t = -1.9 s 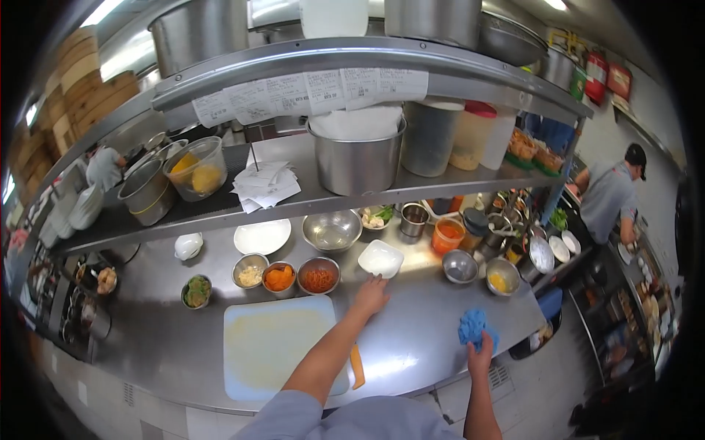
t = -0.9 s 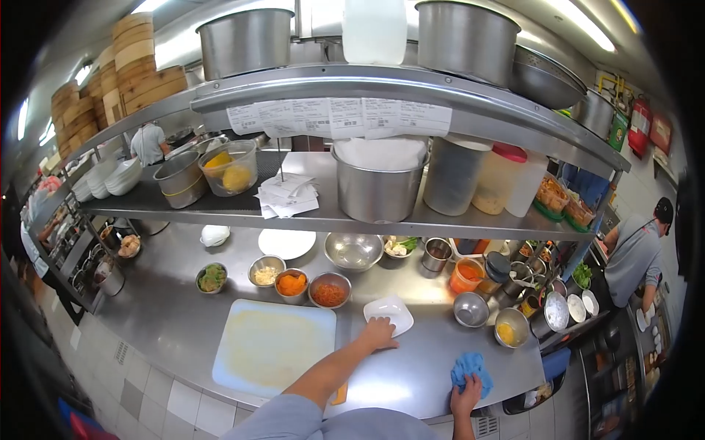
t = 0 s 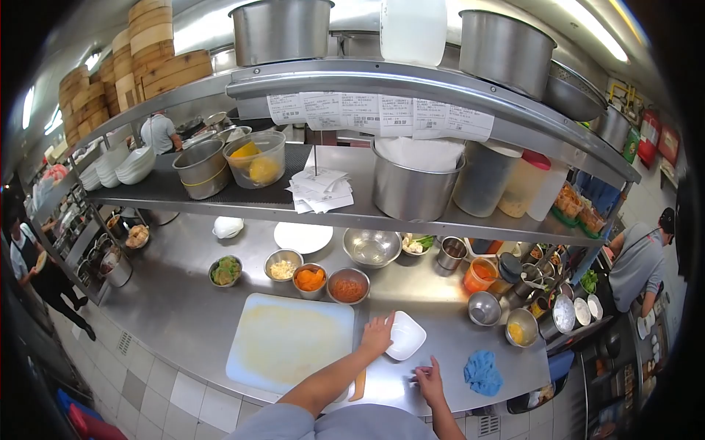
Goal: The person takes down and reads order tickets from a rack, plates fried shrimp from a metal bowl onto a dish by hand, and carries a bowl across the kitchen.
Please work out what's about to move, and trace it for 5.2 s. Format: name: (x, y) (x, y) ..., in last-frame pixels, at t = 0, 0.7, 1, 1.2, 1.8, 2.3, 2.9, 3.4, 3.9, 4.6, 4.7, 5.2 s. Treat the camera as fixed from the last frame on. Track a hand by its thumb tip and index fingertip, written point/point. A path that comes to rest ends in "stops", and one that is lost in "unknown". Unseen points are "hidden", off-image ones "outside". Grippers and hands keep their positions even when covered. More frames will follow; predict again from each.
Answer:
white square bowl: (404, 335) (406, 355) (402, 358) (401, 361) (394, 358) (400, 358) (393, 341) (371, 339) (358, 344) (338, 348) (340, 350) (396, 343)
left hand: (391, 338)/(393, 309) (391, 354)/(394, 333) (394, 348)/(393, 333) (399, 340)/(393, 335) (353, 317)/(353, 310) (316, 312)/(317, 311) (316, 314)/(316, 313) (317, 316)/(315, 317) (318, 321)/(310, 325) (324, 325)/(324, 321) (324, 327)/(324, 323) (324, 327)/(321, 327)
right hand: (416, 370)/(431, 355) (412, 364)/(434, 345) (413, 356)/(430, 349) (417, 351)/(428, 351) (393, 359)/(415, 335) (415, 347)/(424, 353) (406, 354)/(408, 350) (387, 353)/(389, 347) (377, 356)/(380, 349) (358, 359)/(365, 353) (360, 361)/(367, 354) (405, 354)/(410, 352)

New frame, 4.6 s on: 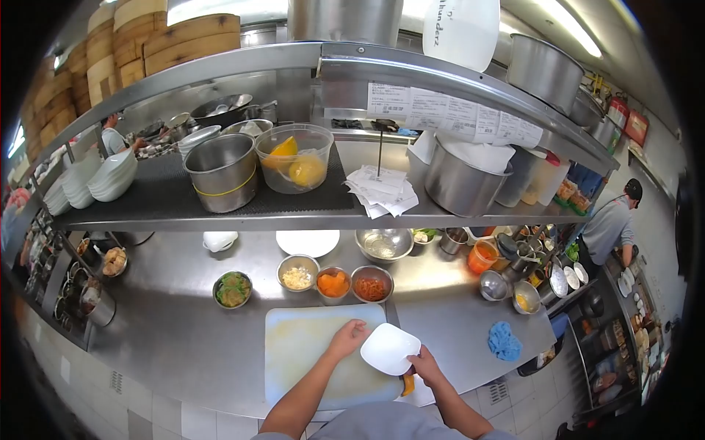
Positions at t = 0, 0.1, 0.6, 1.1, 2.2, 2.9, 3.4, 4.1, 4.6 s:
white square bowl: (390, 349) (391, 350) (436, 331) (420, 295) (420, 295) (416, 293) (424, 307) (359, 344) (75, 224)
right hand: (409, 354)/(410, 347) (409, 355)/(411, 347) (442, 339)/(445, 337) (436, 328)/(434, 331) (432, 343)/(430, 343) (423, 327)/(429, 303) (428, 328)/(433, 323) (403, 350)/(400, 339) (405, 341)/(401, 337)

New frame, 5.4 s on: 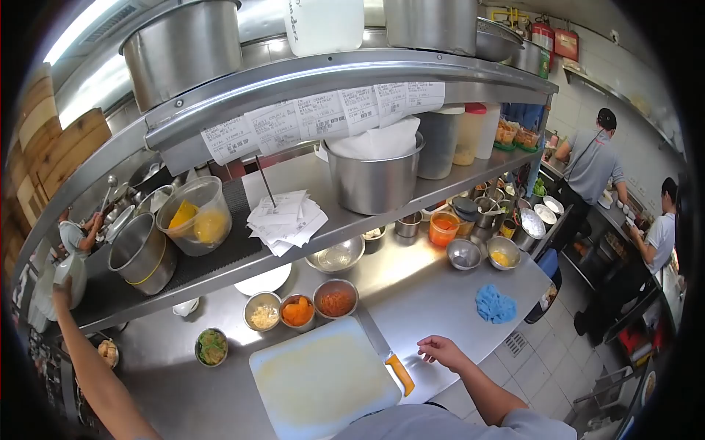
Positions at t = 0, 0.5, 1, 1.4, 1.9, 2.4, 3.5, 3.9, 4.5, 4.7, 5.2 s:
left hand: (69, 272)/(55, 274) (53, 288)/(44, 291) (129, 251)/(127, 237) (206, 181)/(183, 164) (212, 172)/(201, 169) (216, 167)/(215, 162) (225, 162)/(239, 159) (221, 168)/(234, 162) (220, 168)/(238, 162) (221, 164)/(240, 161) (213, 181)/(206, 170)
right hand: (422, 346)/(418, 344) (434, 293)/(430, 285) (442, 172)/(429, 148) (443, 157)/(430, 137) (421, 193)/(424, 194) (422, 191)/(425, 192) unknown

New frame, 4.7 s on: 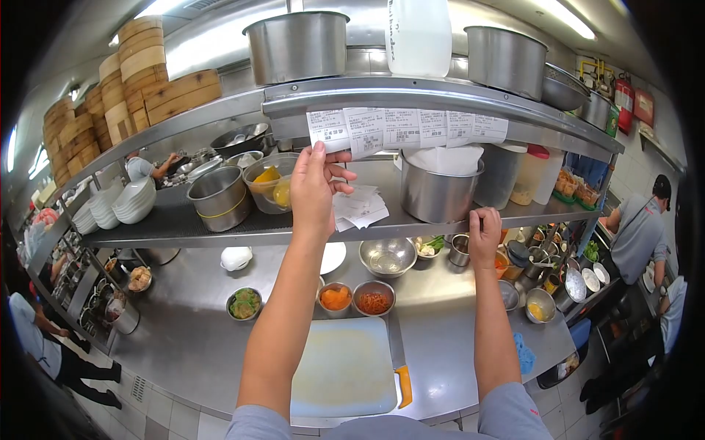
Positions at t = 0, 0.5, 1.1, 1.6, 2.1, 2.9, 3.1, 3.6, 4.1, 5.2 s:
white square bowl: (132, 194) (132, 194) (137, 192) (138, 193) (136, 192) (333, 359) (420, 353) (427, 330) stops
left hand: (318, 141)/(332, 143) (309, 151)/(305, 142) (134, 188)/(129, 182) (135, 192)/(131, 193) (130, 189)/(126, 182) (296, 364)/(305, 352) (408, 357)/(415, 349) (418, 349)/(421, 346) (405, 308)/(402, 310) (329, 170)/(318, 151)

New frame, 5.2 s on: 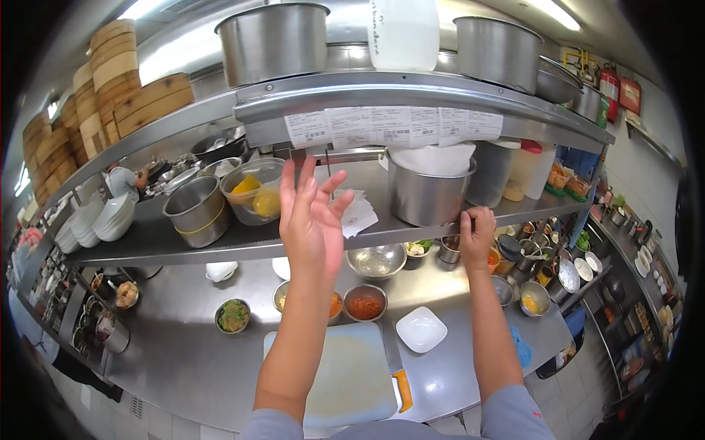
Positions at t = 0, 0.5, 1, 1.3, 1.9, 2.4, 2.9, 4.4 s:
bunch of paper order tickets: (394, 126) (394, 126) (394, 126) (394, 126) (394, 126) (400, 128) (405, 127) (438, 131)
left hand: (312, 179)/(298, 158) (316, 156)/(326, 147) (322, 153)/(316, 143) (350, 160)/(315, 137) (316, 152)/(302, 143) (323, 147)/(322, 139) (371, 131)/(369, 137) (480, 137)/(462, 136)

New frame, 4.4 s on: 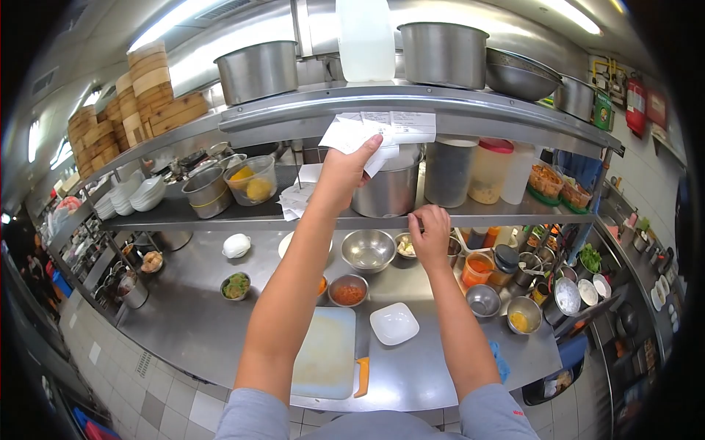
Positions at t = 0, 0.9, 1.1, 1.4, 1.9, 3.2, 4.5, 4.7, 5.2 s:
bunch of paper order tickets: (377, 133) (389, 143) (384, 194) (386, 290) (403, 325) stops
left hand: (378, 134)/(375, 135) (396, 156)/(391, 153) (387, 209)/(382, 201) (392, 299)/(387, 289) (398, 330)/(399, 325) (372, 326)/(379, 328) (376, 333)/(382, 329) (375, 333)/(382, 329) (380, 338)/(387, 333)
right hand: (411, 215)/(416, 214) (413, 215)/(419, 215) (421, 219)/(422, 219) (426, 293)/(415, 286) (414, 332)/(413, 328) (431, 329)/(430, 325) (432, 333)/(434, 323) (431, 334)/(432, 322) (424, 338)/(424, 330)

